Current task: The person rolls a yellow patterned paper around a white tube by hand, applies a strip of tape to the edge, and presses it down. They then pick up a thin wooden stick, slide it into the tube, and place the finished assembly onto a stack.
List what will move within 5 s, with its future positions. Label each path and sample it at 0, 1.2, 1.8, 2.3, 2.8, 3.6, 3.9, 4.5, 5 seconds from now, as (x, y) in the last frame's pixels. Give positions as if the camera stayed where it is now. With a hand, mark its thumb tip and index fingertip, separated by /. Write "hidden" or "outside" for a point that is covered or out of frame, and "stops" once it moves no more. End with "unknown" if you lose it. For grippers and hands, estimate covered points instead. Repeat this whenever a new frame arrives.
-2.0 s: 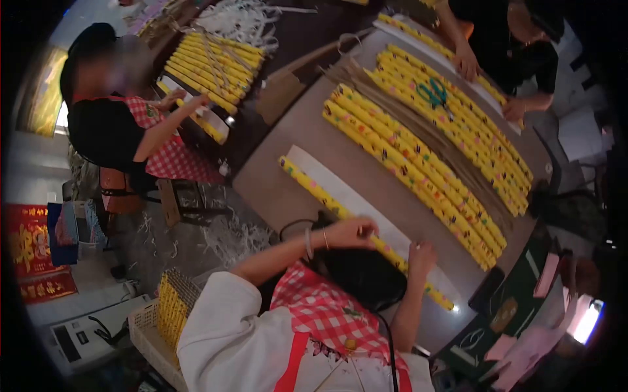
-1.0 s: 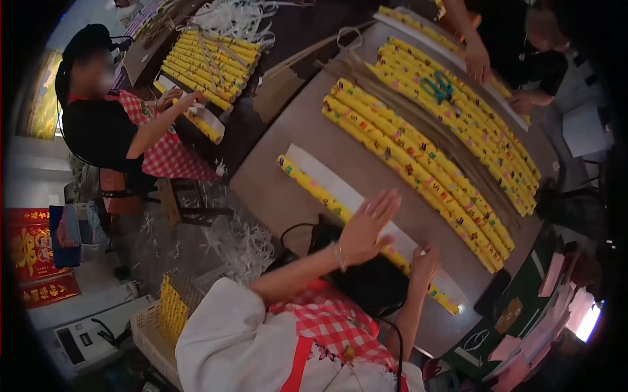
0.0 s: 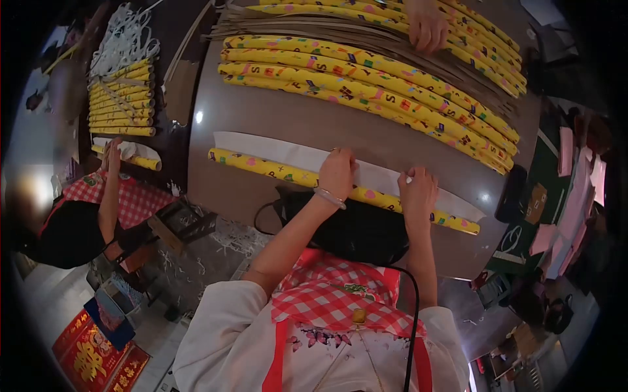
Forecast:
yellow patterned wrapped tube: hidden (329, 64) (334, 57) (335, 55) (308, 60) (234, 99) (230, 103) (220, 93) (329, 101)
left hand: (354, 163)/(349, 159) (321, 78)/(324, 56) (314, 68)/(320, 53) (317, 77)/(318, 39) (340, 132)/(320, 59) (149, 115)/(195, 76) (157, 83)/(192, 98) (131, 103)/(154, 111) (257, 80)/(266, 76)
right hand: (405, 175)/(412, 175) (410, 169)/(424, 177) (424, 108)/(429, 92) (441, 114)/(443, 87) (443, 144)/(453, 115) (365, 148)/(380, 92) (185, 230)/(198, 75) (463, 123)/(491, 98) (417, 145)/(411, 121)

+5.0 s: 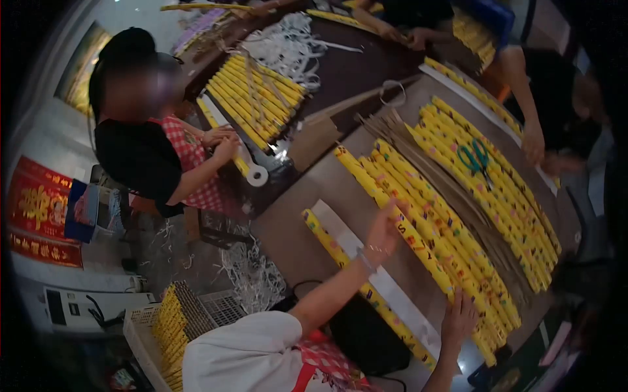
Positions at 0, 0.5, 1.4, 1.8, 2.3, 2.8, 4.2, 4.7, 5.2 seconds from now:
yellow patterned wrapped tube: (418, 243) (459, 269) (429, 281) (433, 267) (433, 264) (437, 270) (426, 267) stops
left hand: (394, 202)/(399, 202) (437, 225)/(442, 201) (389, 275)/(402, 265) (411, 244)/(419, 235) (413, 244)/(420, 239) (410, 246)/(422, 238) (400, 292)/(395, 286) (399, 291)/(398, 286) (425, 318)/(423, 314)
right hand: (451, 304)/(460, 287) (477, 294)/(480, 279) (423, 349)/(438, 344) (467, 323)/(473, 315) (468, 327)/(473, 319) (441, 362)/(448, 357) (421, 329)/(438, 326) (423, 331)/(437, 326) (422, 336)/(434, 328)

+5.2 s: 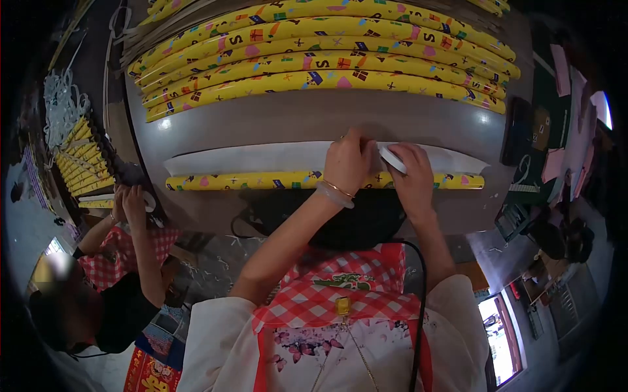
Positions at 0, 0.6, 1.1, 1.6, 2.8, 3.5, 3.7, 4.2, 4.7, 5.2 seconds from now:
white tape roll: (394, 160) (403, 160) (406, 161) (408, 161) (401, 154) (400, 157) (401, 156) (401, 156) (411, 159) (427, 159)
left hand: (372, 143)/(364, 141) (376, 143)/(365, 142) (379, 143)/(365, 142) (376, 142)/(367, 141) (376, 171)/(376, 162) (388, 141)/(377, 138) (390, 140)/(378, 137) (390, 142)/(380, 136) (386, 145)/(378, 136) (387, 147)/(379, 140)
right hand: (391, 166)/(395, 147) (407, 169)/(409, 150) (405, 166)/(403, 145) (409, 168)/(403, 147) (407, 163)/(402, 146) (410, 158)/(403, 145) (412, 158)/(403, 145) (412, 159)/(402, 144) (414, 168)/(413, 147) (436, 169)/(430, 150)

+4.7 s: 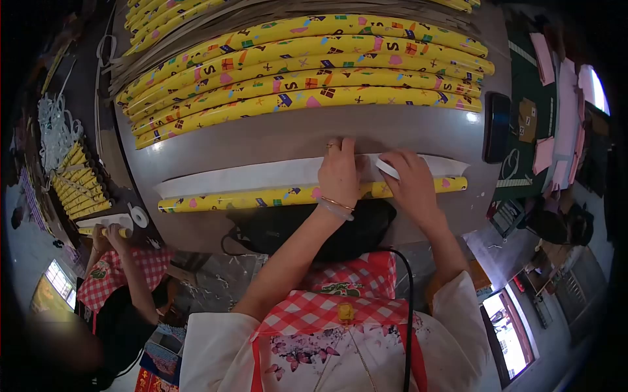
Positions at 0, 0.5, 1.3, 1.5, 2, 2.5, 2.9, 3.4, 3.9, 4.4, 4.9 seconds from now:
white tape roll: (388, 169) (405, 167) (440, 172) (438, 167) (432, 165) stops
left hand: (361, 157)/(351, 149) (362, 159)/(353, 153) (366, 157)/(353, 154) (366, 157)/(354, 154) (365, 158)/(353, 154) (365, 158)/(354, 153) (362, 160)/(353, 155) (373, 178)/(374, 168) (398, 155)/(387, 152) (392, 183)/(389, 177) (359, 158)/(356, 159)
right hand: (390, 177)/(386, 157) (413, 176)/(404, 158) (433, 173)/(437, 161) (432, 167)/(436, 158) (428, 161)/(431, 155) (428, 160)/(431, 155) stops

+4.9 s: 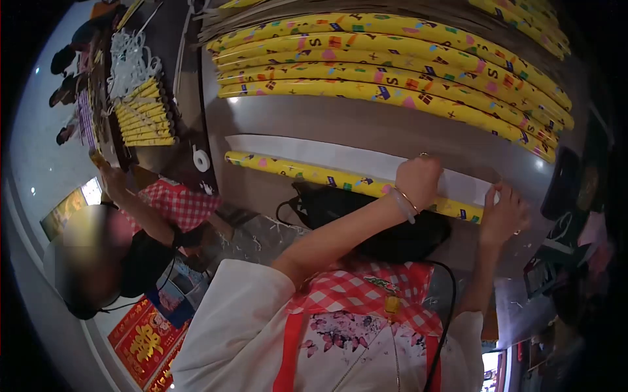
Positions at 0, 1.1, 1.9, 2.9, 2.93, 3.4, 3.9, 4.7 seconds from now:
white tape roll: (496, 197) (498, 199) (521, 214) (536, 221) stops
left hand: (436, 170)/(432, 170) (492, 190)/(499, 183) (494, 188)/(494, 181) (492, 188)/(494, 181) (492, 188)/(494, 181) (493, 188)/(495, 181) (500, 187)/(505, 182) (496, 190)/(506, 195)
right hand: (497, 189)/(502, 187) (498, 204)/(505, 189) (519, 224)/(527, 207) (533, 218)/(539, 215) stops

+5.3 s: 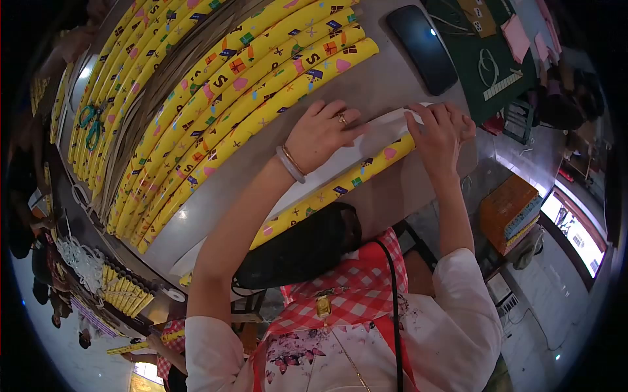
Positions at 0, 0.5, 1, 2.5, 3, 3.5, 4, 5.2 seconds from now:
white tape roll: (416, 118) (412, 113) (410, 112) (429, 119) (430, 115) (430, 114) (431, 116) (429, 120)
left hand: (345, 143)/(366, 128) (343, 142)/(362, 120) (341, 143)/(362, 121) (403, 118)/(403, 114) (406, 119)/(405, 116) (406, 116)/(404, 110) (407, 116)/(405, 111) (409, 127)/(406, 118)
right hand: (412, 116)/(416, 109) (409, 112)/(412, 105) (406, 110)/(409, 105) (416, 124)/(422, 114) (415, 123)/(419, 116) (411, 122)/(417, 115) (414, 124)/(421, 118) (416, 131)/(426, 122)

